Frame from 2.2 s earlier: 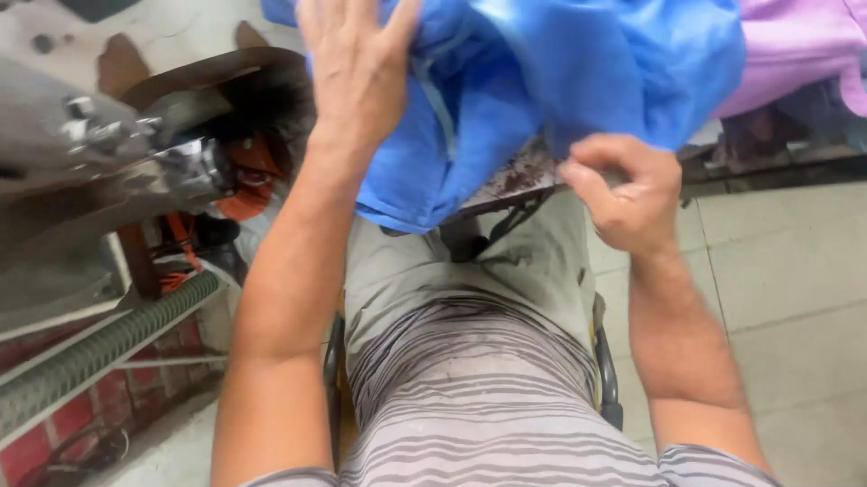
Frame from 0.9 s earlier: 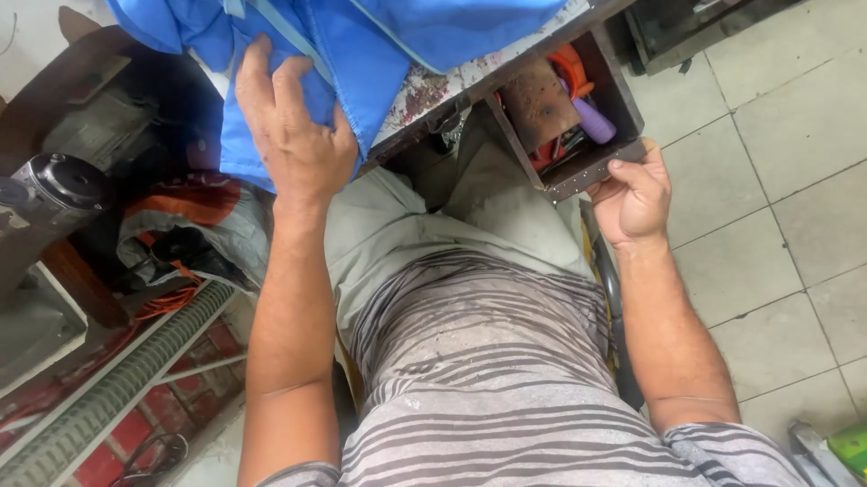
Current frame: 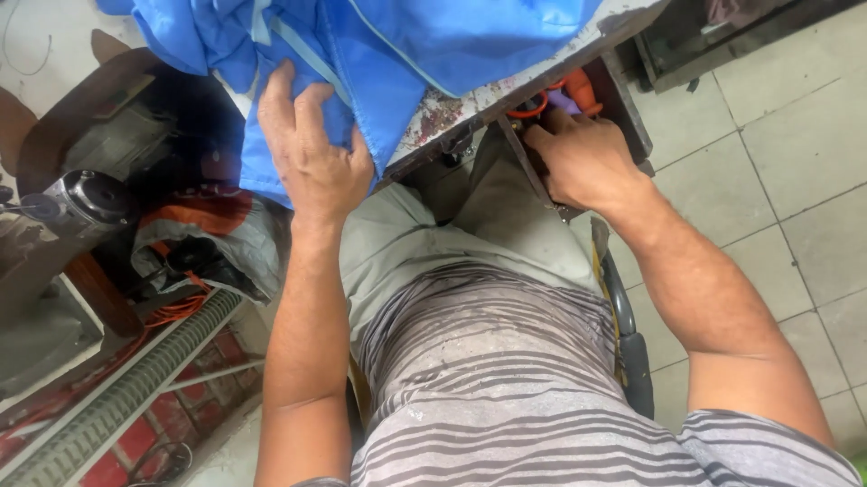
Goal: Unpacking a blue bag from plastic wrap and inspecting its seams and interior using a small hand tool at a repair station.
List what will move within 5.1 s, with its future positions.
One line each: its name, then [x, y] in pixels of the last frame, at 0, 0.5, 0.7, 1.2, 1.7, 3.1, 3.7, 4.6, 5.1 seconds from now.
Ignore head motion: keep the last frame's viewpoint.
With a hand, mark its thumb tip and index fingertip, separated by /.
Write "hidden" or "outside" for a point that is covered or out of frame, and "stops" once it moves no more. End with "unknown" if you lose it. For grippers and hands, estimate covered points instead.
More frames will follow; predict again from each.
blue fabric bag: [386, 47] [407, 17] [395, 10] outside outside outside outside [350, 1] outside
dark wooden drawer: [576, 133] [576, 133] [576, 133] [575, 134] [569, 84] hidden hidden hidden hidden
wooden-handled knife: hidden hidden [689, 157] [695, 194] [625, 82] [609, 45] [499, 142] [562, 59] [555, 43]
left hand: [348, 120]/[331, 94] [350, 123]/[328, 92] [348, 123]/[319, 99] [348, 123]/[321, 101] [360, 124]/[331, 104] [401, 37]/[376, 28] [425, 55]/[416, 31] [415, 78]/[436, 80] [414, 80]/[440, 94]
right hand: [548, 161]/[537, 145] [577, 147]/[580, 134] [678, 187]/[686, 180] [623, 215]/[640, 199] [585, 108]/[598, 85] [471, 32]/[530, 62] [442, 65]/[482, 101] [444, 77]/[507, 85] [471, 82]/[508, 88]

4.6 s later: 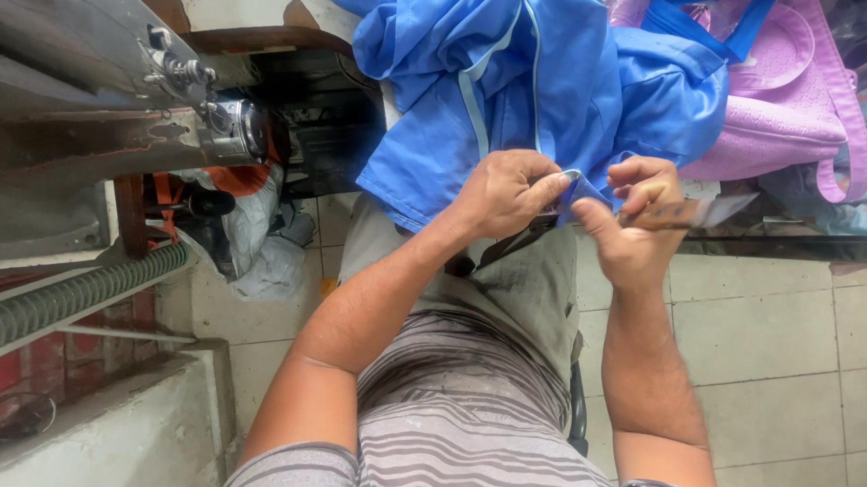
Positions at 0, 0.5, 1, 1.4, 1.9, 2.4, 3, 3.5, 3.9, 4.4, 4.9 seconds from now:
blue fabric bag: [542, 101] [541, 99] [538, 89] [534, 88] [532, 86] [532, 88] [533, 86] [531, 87] [533, 81] [538, 95] [536, 98]
wooden-handled knife: [684, 215] [664, 199] [610, 152] [655, 138] [611, 111] [601, 116] [599, 114] [592, 112] [656, 157] [646, 190] [649, 186]
left hand: [562, 173]/[569, 180] [549, 171]/[557, 189] [528, 158]/[543, 107] [526, 155]/[540, 125] [518, 163]/[543, 131] [518, 164]/[549, 134] [517, 169]/[550, 135] [518, 169]/[549, 139] [530, 154]/[545, 142] [566, 174]/[573, 182] [583, 197]/[575, 186]
right hand: [587, 184]/[632, 211] [585, 193]/[615, 210] [604, 177]/[631, 139] [640, 169]/[635, 133] [612, 117]/[604, 103] [593, 116]/[599, 99] [590, 114]/[594, 101] [575, 113]/[582, 103] [614, 180]/[620, 159] [597, 192]/[596, 179] [597, 193]/[594, 178]

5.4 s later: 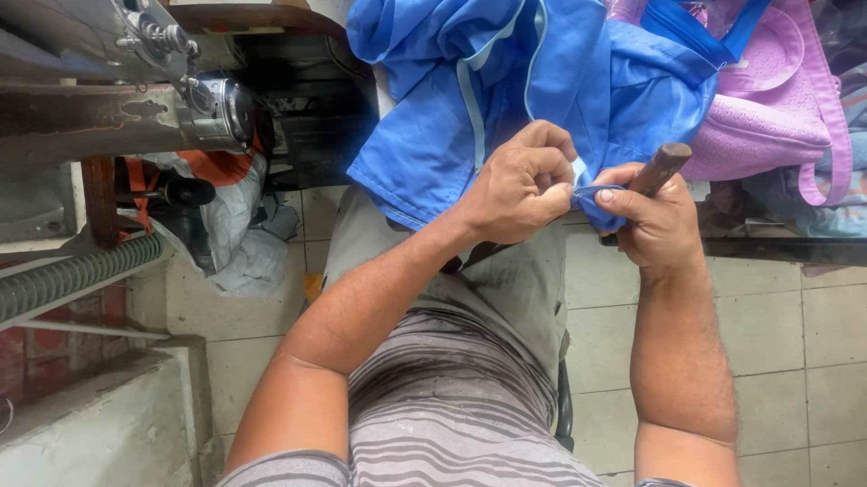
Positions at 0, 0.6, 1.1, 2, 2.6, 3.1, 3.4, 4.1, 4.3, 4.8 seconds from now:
blue fabric bag: [531, 92] [532, 92] [536, 88] [545, 92] [542, 95] [542, 96] [545, 98] [546, 95] [545, 82] [533, 77]
wooden-handled knife: [646, 183] [735, 209] [639, 184] [634, 184] [636, 180] [637, 178] [639, 175] [639, 188] [661, 189] [687, 152]
left hand: [567, 187]/[572, 193] [553, 156]/[551, 170] [535, 160]/[540, 167] [539, 175]/[567, 154] [528, 168]/[548, 173] [527, 163]/[532, 165] [524, 166]/[530, 166] [533, 183]/[555, 143] [547, 175]/[573, 148] [559, 156]/[576, 153]
right hand: [598, 194]/[593, 182] [779, 207]/[693, 181] [589, 162]/[617, 152] [599, 152]/[612, 143] [600, 147]/[607, 144] [586, 153]/[607, 147] [583, 155]/[608, 145] [601, 162]/[615, 149] [639, 156]/[629, 151] [590, 164]/[630, 166]

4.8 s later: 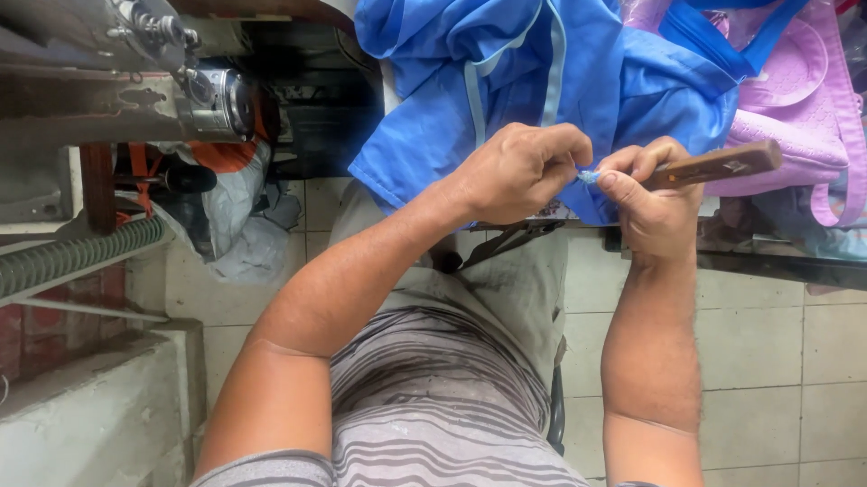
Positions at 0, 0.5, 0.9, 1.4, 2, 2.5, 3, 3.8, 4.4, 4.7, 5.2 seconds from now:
wooden-handled knife: [698, 169] [691, 146] [682, 142] [669, 174] [660, 200] [653, 197] [719, 216] [637, 170] [640, 173] [636, 165] [628, 178]
left hand: [566, 167]/[584, 165] [567, 175]/[601, 138] [555, 167]/[578, 140] [556, 173]/[566, 135] [547, 167]/[534, 140] [550, 175]/[549, 142] [544, 167]/[544, 138] [519, 163]/[516, 146] [534, 165]/[532, 144] [523, 167]/[518, 149] [524, 164]/[520, 148]
right hand: [597, 175]/[638, 180] [594, 166]/[631, 171] [590, 165]/[628, 171] [578, 177]/[617, 182] [575, 172]/[606, 194] [565, 176]/[599, 200] [706, 202]/[684, 174] [607, 167]/[635, 143] [612, 183]/[632, 146] [602, 174]/[619, 145] [580, 183]/[611, 152]

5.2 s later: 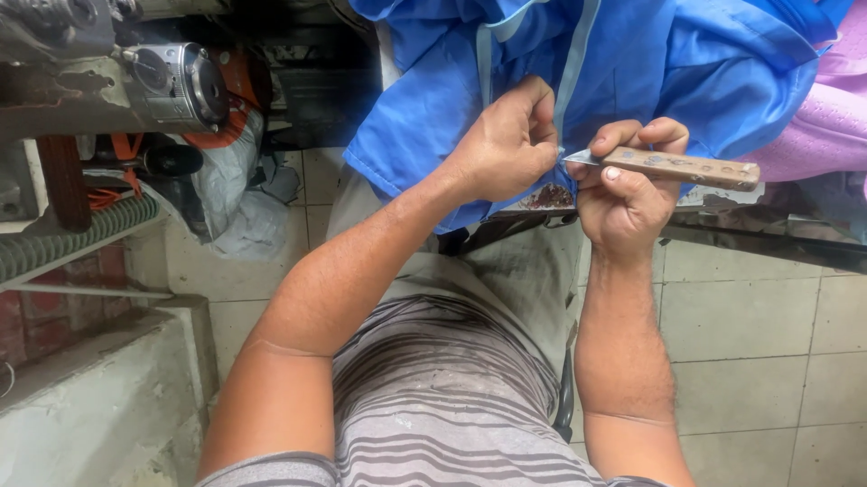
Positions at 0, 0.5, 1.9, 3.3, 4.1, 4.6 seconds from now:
blue fabric bag: [576, 65] [577, 73] [564, 103] [573, 119] [586, 81] [584, 77]
wooden-handled knife: [664, 166] [654, 163] [685, 199] [668, 228] [673, 132] [661, 122]
left hand: [543, 149]/[539, 131] [537, 146]/[539, 135] [543, 191]/[567, 190] [550, 210]/[581, 216] [580, 182]/[599, 193] [565, 187]/[589, 188]
right hand: [606, 170]/[645, 135] [587, 165]/[633, 143] [631, 202]/[637, 228] [583, 203]/[622, 229] [600, 171]/[646, 175] [595, 167]/[637, 165]

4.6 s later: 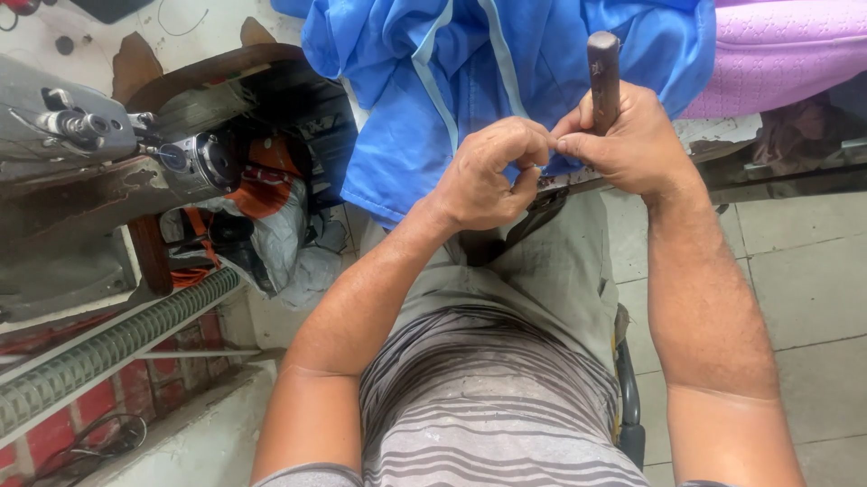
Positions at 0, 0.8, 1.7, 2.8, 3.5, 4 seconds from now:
wooden-handled knife: [604, 88] [652, 127] [736, 132] [627, 189] [654, 198] [635, 197]
left hand: [524, 170]/[538, 164] [526, 155]/[533, 150] [528, 164]/[559, 156] [530, 171]/[558, 152] [534, 169]/[550, 150] [537, 174]/[545, 120]
right hand: [560, 146]/[594, 132] [578, 133]/[615, 143] [675, 118]/[649, 137] [553, 180]/[571, 172] [594, 191]/[603, 174] [570, 187]/[580, 175]

